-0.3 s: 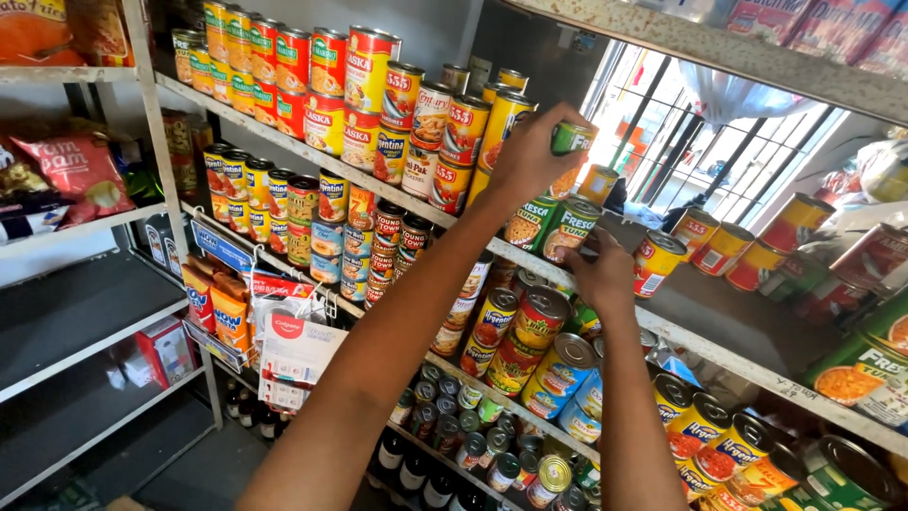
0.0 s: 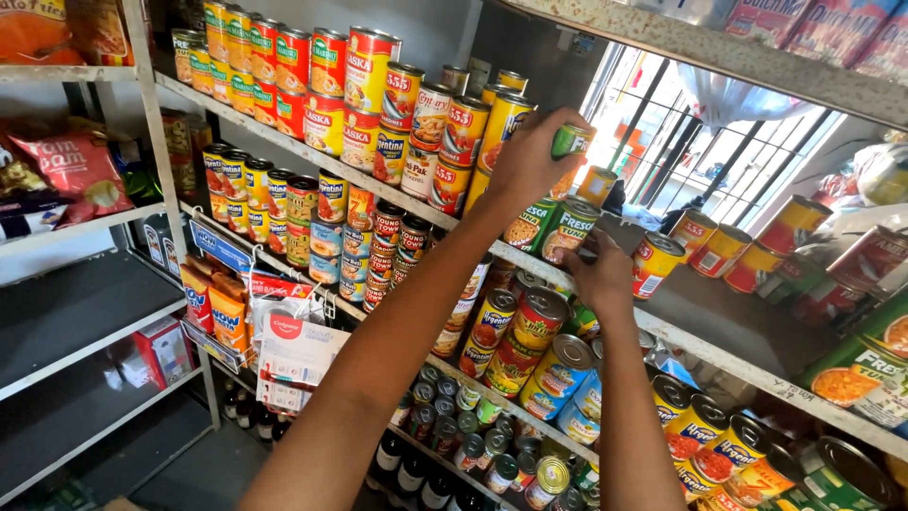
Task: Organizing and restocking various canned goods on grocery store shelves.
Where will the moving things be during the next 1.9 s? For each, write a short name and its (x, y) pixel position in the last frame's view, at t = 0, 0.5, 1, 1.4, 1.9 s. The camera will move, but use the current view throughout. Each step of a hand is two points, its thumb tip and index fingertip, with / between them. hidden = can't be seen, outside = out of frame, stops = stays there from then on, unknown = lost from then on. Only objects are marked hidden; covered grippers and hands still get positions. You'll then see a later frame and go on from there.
green Fresca tuna can: (570, 231) (571, 233) (591, 243) stops
left hand: (581, 160)/(583, 128) (566, 172)/(579, 121) (559, 200)/(575, 117) (523, 227)/(518, 200) (521, 235)/(524, 206)
right hand: (560, 253)/(583, 230) (554, 252)/(586, 239) (580, 265)/(614, 240) (573, 302)/(564, 248) (534, 291)/(537, 239)

